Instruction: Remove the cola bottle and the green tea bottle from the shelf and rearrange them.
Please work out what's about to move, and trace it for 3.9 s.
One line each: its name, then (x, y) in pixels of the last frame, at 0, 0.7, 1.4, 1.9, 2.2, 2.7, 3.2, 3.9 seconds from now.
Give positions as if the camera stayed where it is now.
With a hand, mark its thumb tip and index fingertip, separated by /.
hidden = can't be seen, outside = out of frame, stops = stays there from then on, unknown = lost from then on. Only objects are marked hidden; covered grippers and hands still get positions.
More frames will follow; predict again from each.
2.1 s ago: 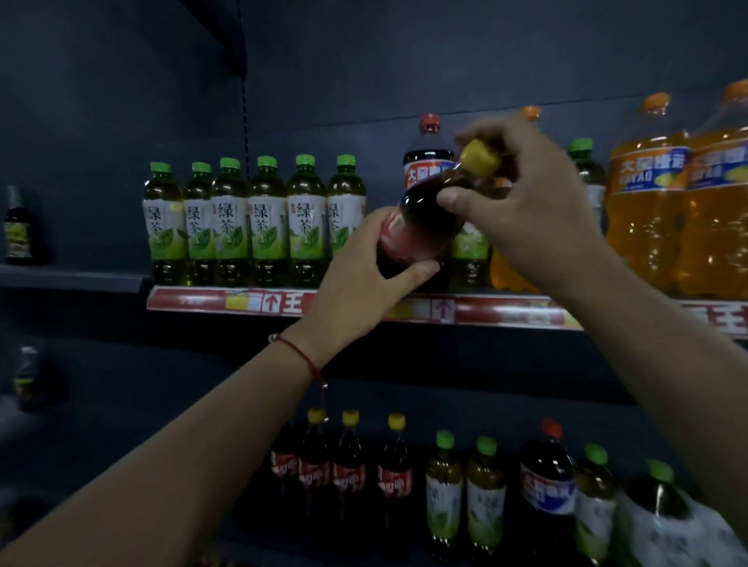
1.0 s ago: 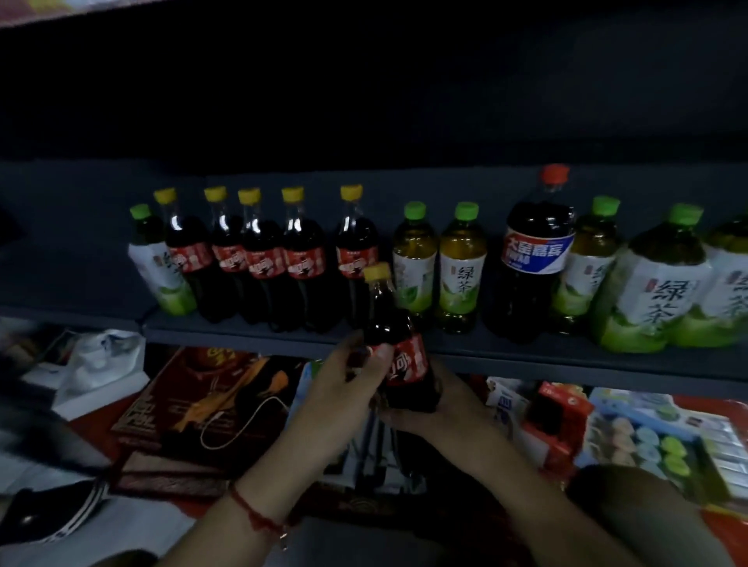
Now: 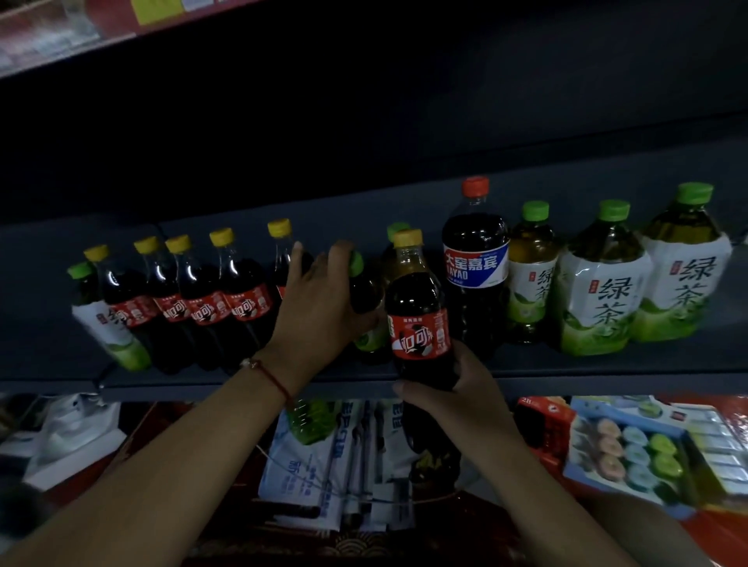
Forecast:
small cola bottle with yellow cap: (420, 339) (381, 304) (366, 282) (358, 278) stops
small green tea bottle: (367, 310) (254, 417) (253, 404) (247, 409) (204, 388) outside outside outside
left hand: (384, 310)/(350, 253) (244, 381)/(217, 356) (244, 370)/(216, 355) (236, 368)/(213, 353) (176, 353)/(125, 294) unknown
right hand: (393, 382)/(415, 338) (336, 358)/(353, 323) (332, 324)/(347, 290) (258, 439)/(276, 379) (220, 472)/(231, 394) outside outside outside

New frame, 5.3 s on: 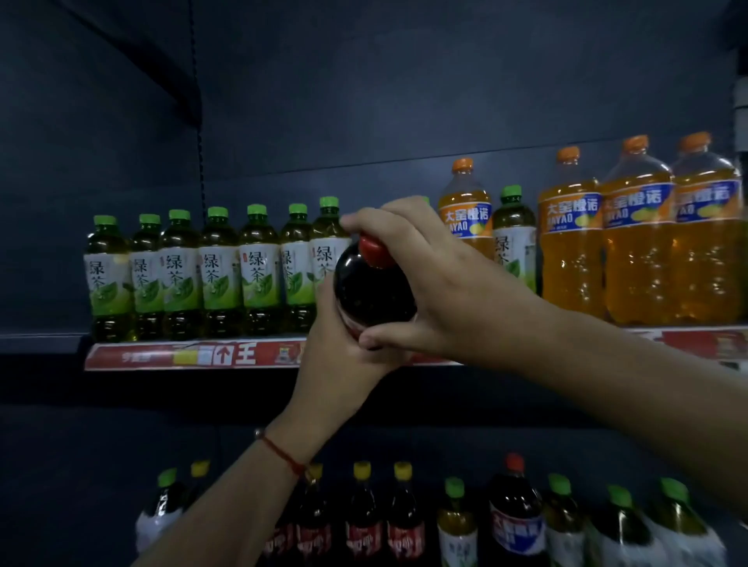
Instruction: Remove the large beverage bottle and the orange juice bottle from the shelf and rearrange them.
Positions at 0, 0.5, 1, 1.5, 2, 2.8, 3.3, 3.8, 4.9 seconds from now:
large dark Dayao soda bottle with red cap: (374, 286) (380, 527) outside outside outside outside outside (472, 545) (458, 496)
small green tea bottle: (457, 530) (457, 530) (457, 530) (457, 530) (457, 530) outside outside outside outside
left hand: (408, 343)/(363, 263) (417, 559)/(380, 492) outside outside (486, 548)/(456, 468) outside/(455, 505) outside outside (409, 555)/(343, 465)
right hand: (365, 342)/(345, 216) outside/(392, 424) outside outside outside outside outside outside/(469, 546) outside

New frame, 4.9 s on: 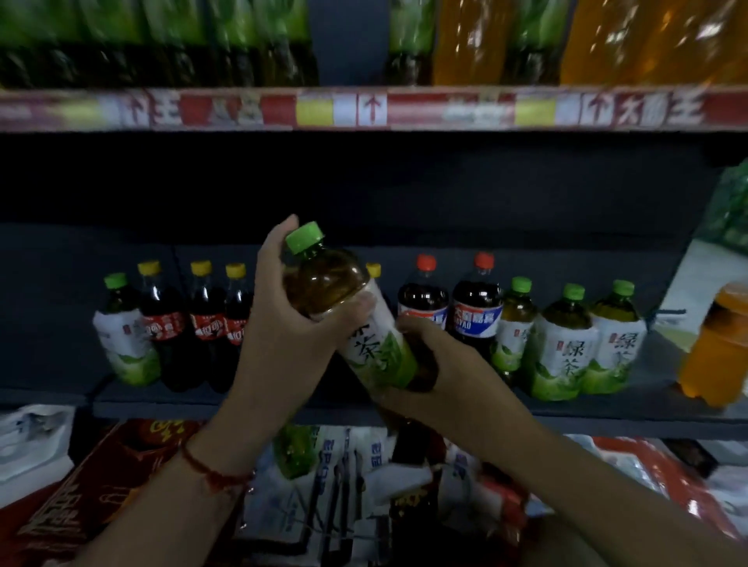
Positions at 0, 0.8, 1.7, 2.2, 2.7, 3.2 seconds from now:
small green tea bottle: (360, 321) outside outside stops
large orange Dayao drink bottle: (471, 41) (471, 41) (471, 41) (471, 41) (468, 15) outside
left hand: (377, 292)/(300, 214) outside outside outside outside outside
right hand: (373, 397)/(382, 323) outside outside outside outside outside

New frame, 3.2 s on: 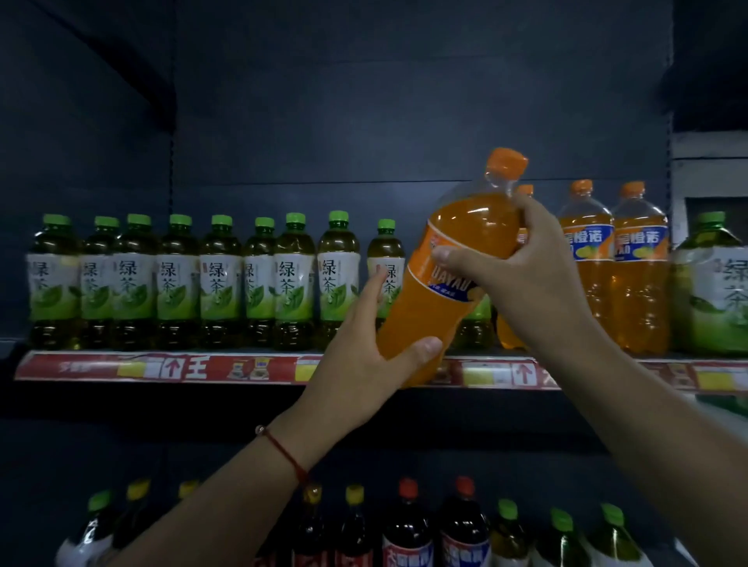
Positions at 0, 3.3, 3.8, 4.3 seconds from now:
large orange Dayao drink bottle: (446, 271) hidden outside (522, 560)
small green tea bottle: (510, 540) hidden hidden outside

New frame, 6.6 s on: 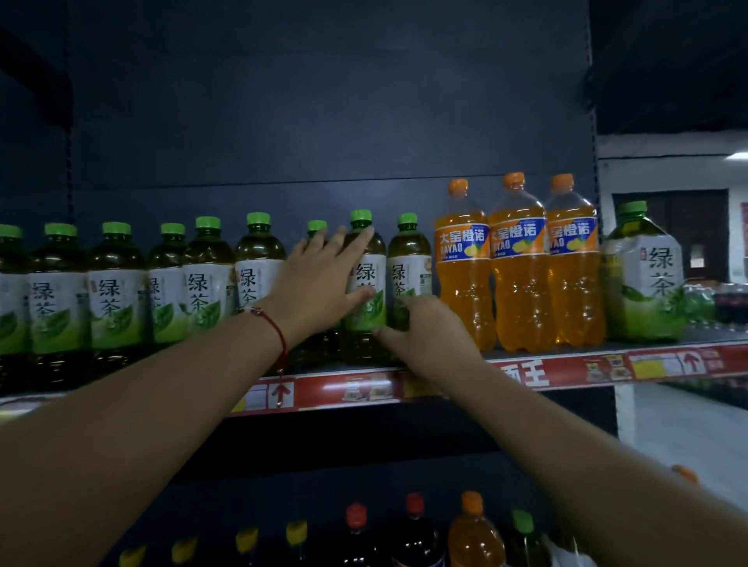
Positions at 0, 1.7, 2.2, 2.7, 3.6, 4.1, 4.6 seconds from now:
small green tea bottle: (365, 286) (350, 277) stops
large orange Dayao drink bottle: (465, 267) (535, 366) outside outside outside outside outside
large wide green tea bottle: (526, 546) (526, 546) (526, 546) (526, 546) (526, 546) (526, 546) outside
left hand: (377, 284)/(366, 219) (607, 409)/(528, 308) unknown
right hand: (371, 331)/(386, 310) (576, 284)/(585, 240) outside outside outside outside outside

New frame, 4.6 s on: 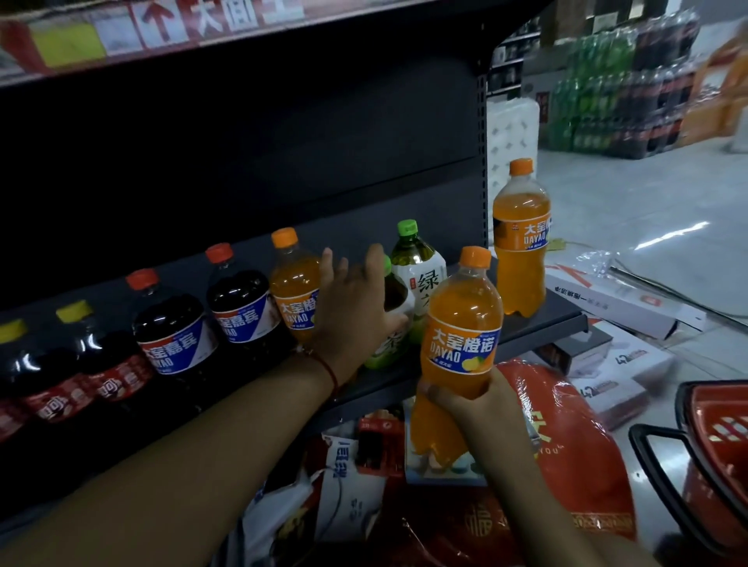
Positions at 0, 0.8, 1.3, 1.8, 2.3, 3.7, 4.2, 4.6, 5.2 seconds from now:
large orange Dayao drink bottle: (457, 357) (441, 328) (401, 286) (379, 275) stops
large wide green tea bottle: (390, 313) (266, 446) (240, 444) (238, 447) (194, 462) outside outside stops
left hand: (411, 317)/(376, 249) (282, 439)/(223, 374) (266, 435)/(199, 374) (268, 430)/(201, 378) (225, 431)/(141, 313) outside outside outside outside
right hand: (420, 386)/(452, 358) (379, 380)/(404, 350) (350, 330)/(379, 296) (347, 336)/(364, 311) (266, 515)/(302, 412) outside outside outside unknown

